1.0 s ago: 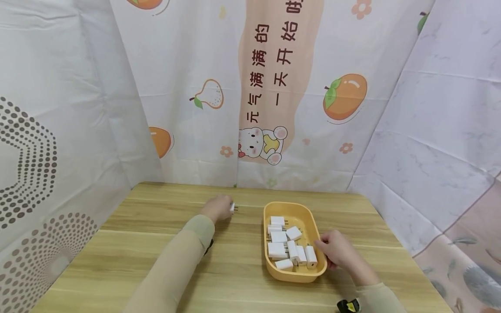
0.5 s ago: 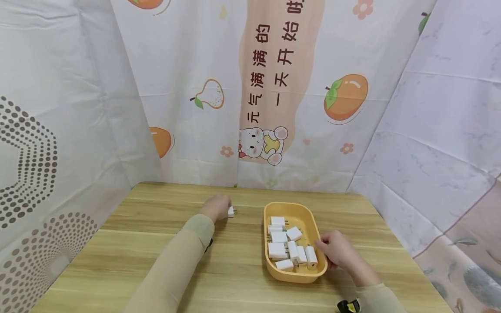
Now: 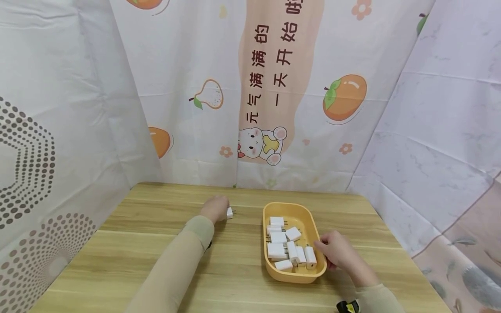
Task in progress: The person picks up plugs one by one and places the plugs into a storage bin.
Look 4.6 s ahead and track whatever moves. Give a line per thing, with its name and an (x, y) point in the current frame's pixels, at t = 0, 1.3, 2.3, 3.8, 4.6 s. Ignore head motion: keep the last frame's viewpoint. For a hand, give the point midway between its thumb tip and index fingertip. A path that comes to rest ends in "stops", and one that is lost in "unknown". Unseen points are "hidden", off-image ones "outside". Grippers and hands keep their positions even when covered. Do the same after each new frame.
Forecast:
white charger plug: (229, 212) (230, 207) (247, 205) (281, 219) (279, 224)
left hand: (229, 215) (236, 212) (254, 208) (288, 222) (286, 227)

